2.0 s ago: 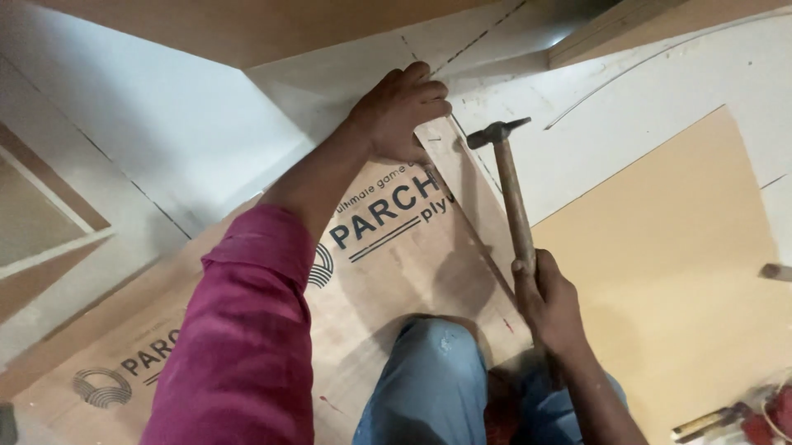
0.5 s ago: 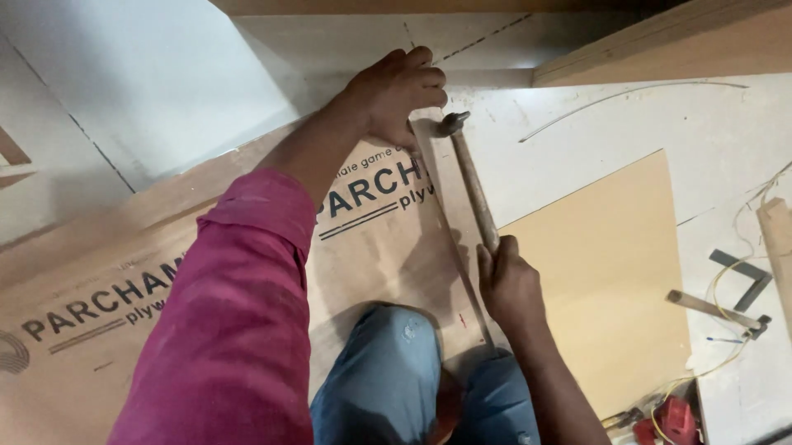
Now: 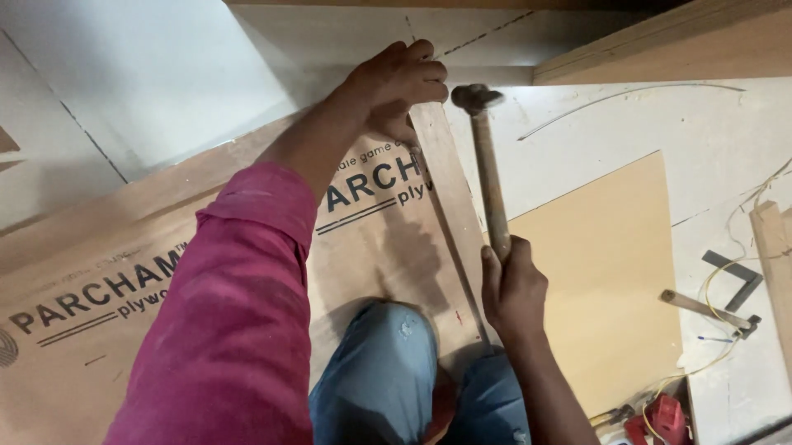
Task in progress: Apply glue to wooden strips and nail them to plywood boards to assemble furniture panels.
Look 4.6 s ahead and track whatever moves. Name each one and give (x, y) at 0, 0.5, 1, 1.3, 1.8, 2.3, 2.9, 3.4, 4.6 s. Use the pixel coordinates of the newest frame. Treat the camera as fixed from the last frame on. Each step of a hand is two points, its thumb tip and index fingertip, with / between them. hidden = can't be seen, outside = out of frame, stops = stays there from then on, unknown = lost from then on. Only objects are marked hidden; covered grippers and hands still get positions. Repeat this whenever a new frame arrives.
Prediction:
wooden-handled hammer: (489, 179) (505, 223) (571, 359) outside outside outside stops
left hand: (408, 151)/(441, 97) (407, 154)/(438, 99) (416, 151)/(453, 80) (418, 206)/(410, 148) (476, 364)/(481, 347) outside outside outside outside
right hand: (489, 250)/(501, 251) (472, 257)/(486, 256) (572, 424)/(598, 427) outside outside outside outside outside outside

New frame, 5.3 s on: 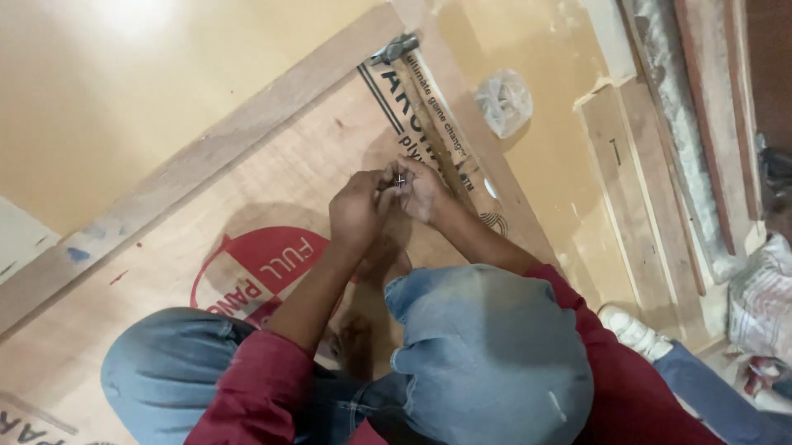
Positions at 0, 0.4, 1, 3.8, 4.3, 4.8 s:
bunch of small nails: (400, 180) (530, 120) (445, 175) hidden hidden hidden
left hand: (393, 190)/(383, 177) (355, 188)/(351, 181) (435, 182)/(432, 166) unknown
right hand: (404, 153)/(400, 167) (535, 103)/(525, 105) (463, 146)/(441, 153) unknown

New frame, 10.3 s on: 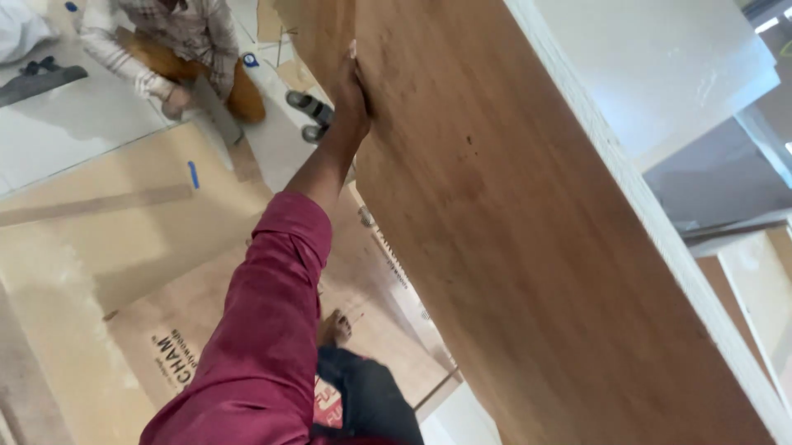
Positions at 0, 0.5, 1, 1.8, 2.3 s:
large plywood board: (532, 235) (480, 225) (475, 243) (504, 348) (439, 382)
left hand: (347, 48)/(363, 40) (355, 54)/(371, 57) (352, 48)/(355, 50) (391, 169)/(387, 143) (276, 203)/(329, 198)

